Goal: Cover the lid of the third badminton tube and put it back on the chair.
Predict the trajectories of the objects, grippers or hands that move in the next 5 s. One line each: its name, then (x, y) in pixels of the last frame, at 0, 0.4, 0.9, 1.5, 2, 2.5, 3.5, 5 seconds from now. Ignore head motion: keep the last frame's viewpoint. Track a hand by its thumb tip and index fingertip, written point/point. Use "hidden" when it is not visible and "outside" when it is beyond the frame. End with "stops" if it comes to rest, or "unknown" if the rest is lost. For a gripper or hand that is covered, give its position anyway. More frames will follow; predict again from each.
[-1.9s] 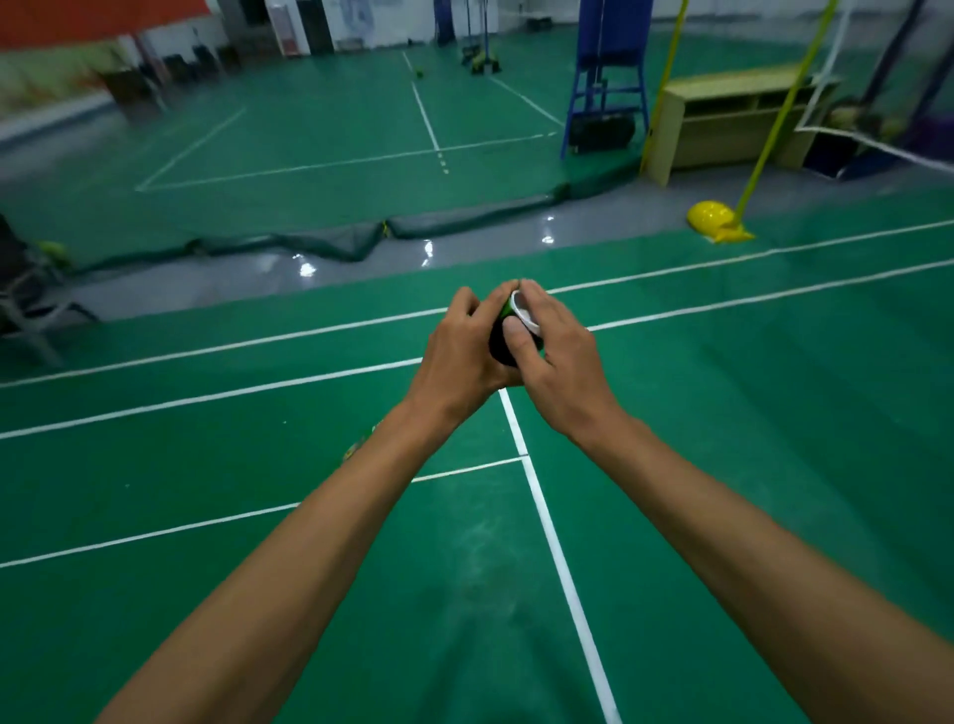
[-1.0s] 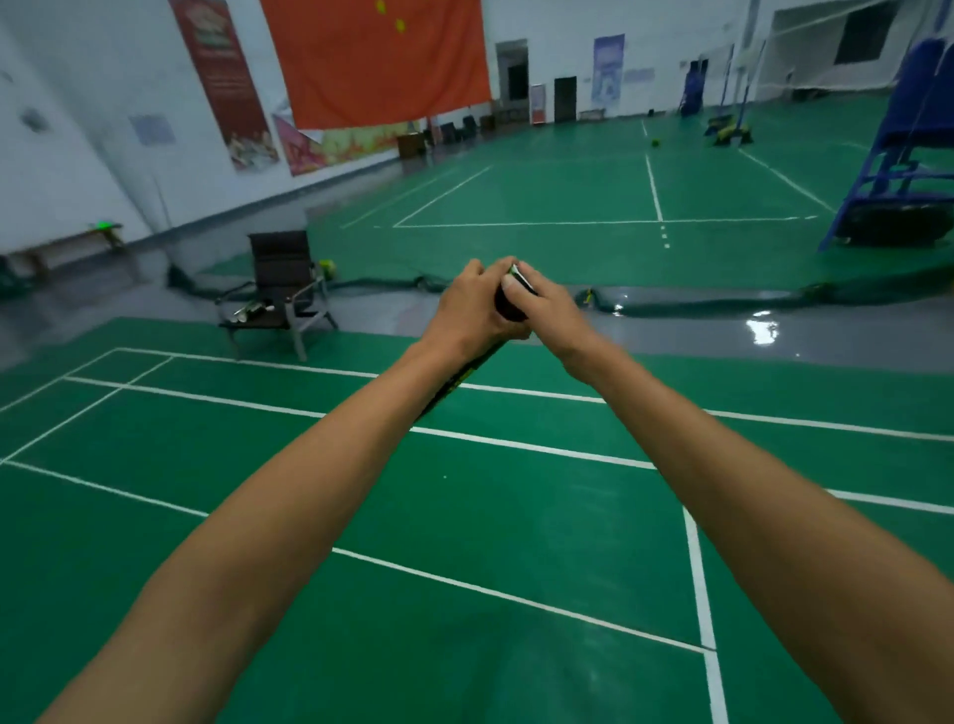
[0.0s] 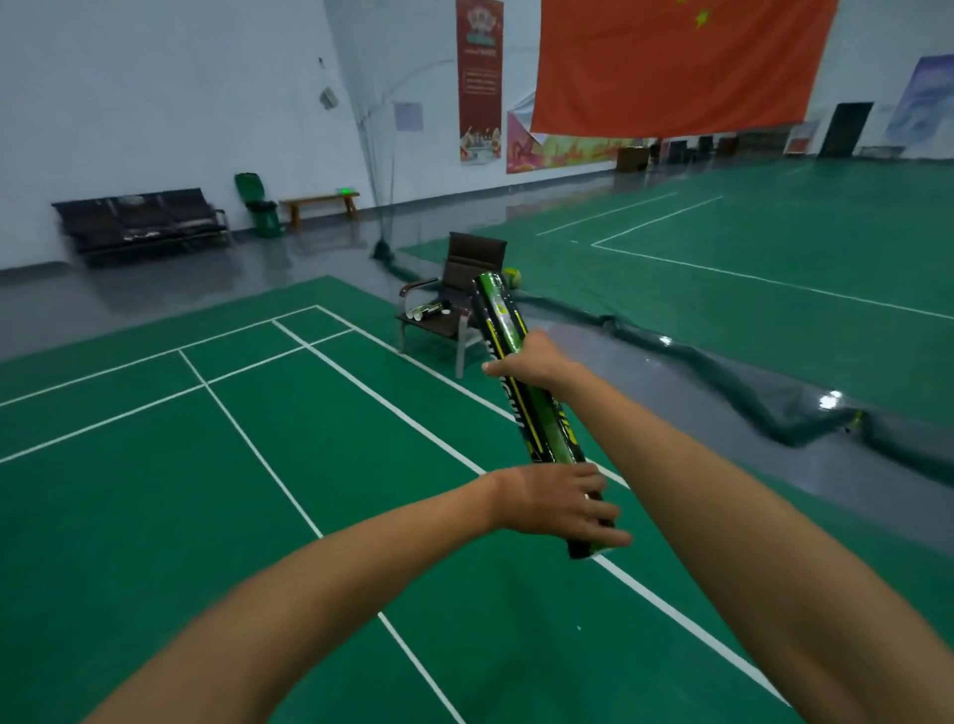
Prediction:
black and green shuttlecock tube: (540, 413) (432, 348) (369, 264) (337, 229) (354, 235) (372, 241) (411, 255) (429, 267)
left hand: (574, 509)/(608, 526) (418, 438)/(427, 417) (364, 244)/(345, 234) (354, 218)/(345, 207) (371, 227)/(365, 218) (386, 234)/(384, 229) (424, 253)/(424, 251) (444, 265)/(442, 264)
right hand: (483, 369)/(524, 348) (408, 312)/(441, 296) (351, 256)/(360, 237) (360, 234)/(368, 214) (377, 242)/(385, 238) (386, 243)/(395, 241) (433, 260)/(440, 261) (448, 263)/(448, 263)

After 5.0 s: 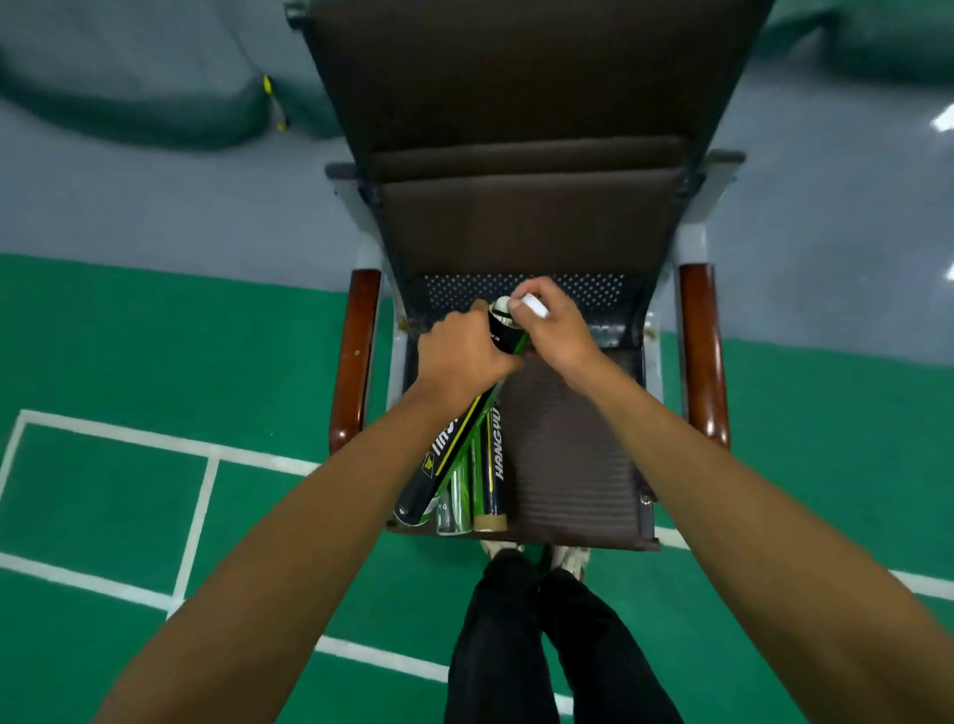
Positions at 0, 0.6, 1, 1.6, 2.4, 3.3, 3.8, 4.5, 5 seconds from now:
black and green shuttlecock tube: (458, 419) (421, 302) (451, 215) hidden hidden hidden hidden hidden hidden
white round tube lid: (534, 306) (667, 20) outside hidden hidden hidden hidden hidden hidden
left hand: (530, 359)/(485, 330) (599, 193)/(522, 81) (723, 16)/outside unknown
right hand: (513, 304)/(512, 302) (593, 85)/(583, 40) outside unknown

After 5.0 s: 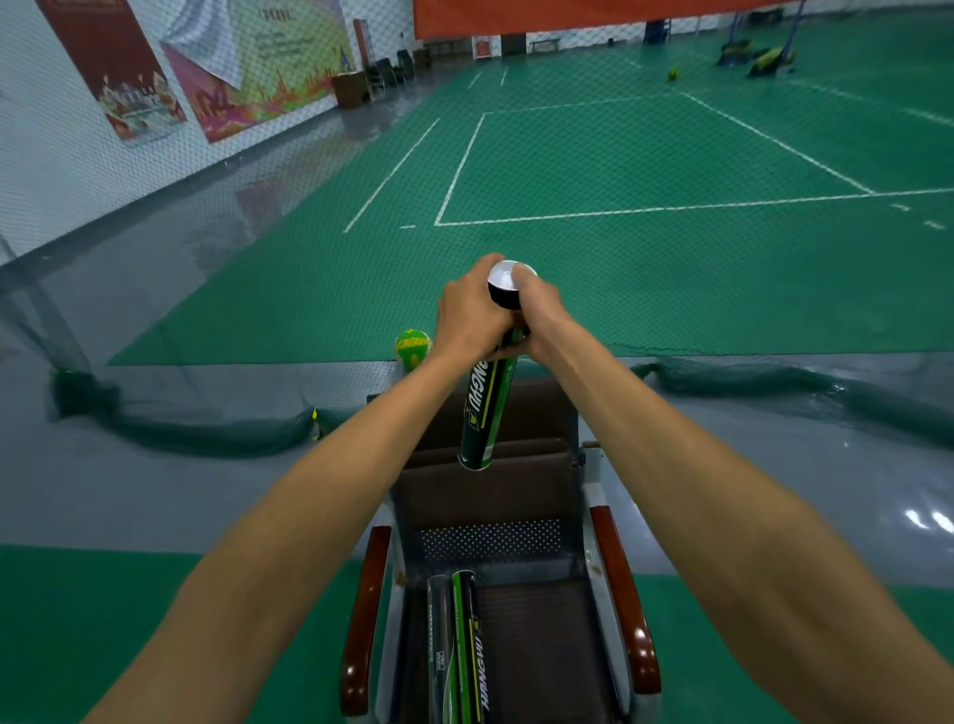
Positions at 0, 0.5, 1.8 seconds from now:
black and green shuttlecock tube: (492, 375) (491, 388) (508, 630)
white round tube lid: (510, 276) (466, 281) (489, 546)
left hand: (523, 298)/(507, 265) (499, 304)/(459, 282) (495, 594)/(488, 606)
right hand: (513, 275)/(499, 290) (475, 355)/(496, 330) (495, 602)/(512, 604)

